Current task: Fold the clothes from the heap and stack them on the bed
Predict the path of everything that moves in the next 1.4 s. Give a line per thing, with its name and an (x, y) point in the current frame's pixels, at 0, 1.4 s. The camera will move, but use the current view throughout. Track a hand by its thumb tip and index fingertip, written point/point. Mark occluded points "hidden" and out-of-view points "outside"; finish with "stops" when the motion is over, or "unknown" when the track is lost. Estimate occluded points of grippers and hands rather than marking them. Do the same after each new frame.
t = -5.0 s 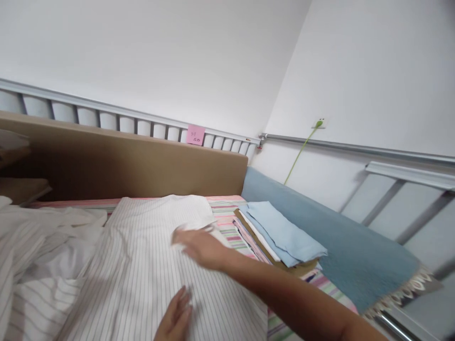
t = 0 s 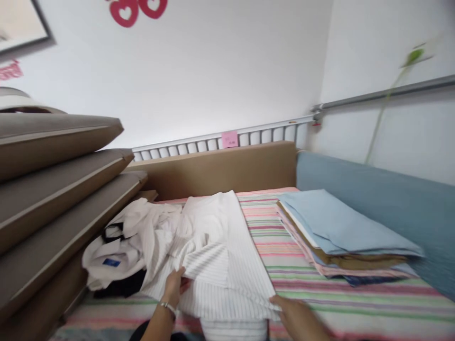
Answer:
white pinstriped shirt: (213, 256) (218, 242)
left hand: (185, 268)/(183, 271) (212, 238)/(212, 234)

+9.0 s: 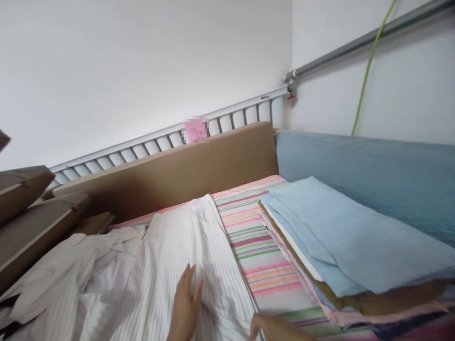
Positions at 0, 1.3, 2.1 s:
white pinstriped shirt: (181, 270) (177, 273) (165, 320)
left hand: (197, 281)/(194, 267) (188, 272)/(193, 274) outside
right hand: outside (199, 226)/(201, 219) outside/(212, 310)

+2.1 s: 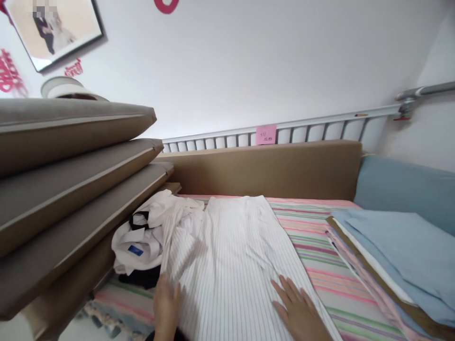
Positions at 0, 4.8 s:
white pinstriped shirt: (235, 265) (250, 247)
right hand: (273, 298)/(271, 278) (235, 200)/(234, 198)

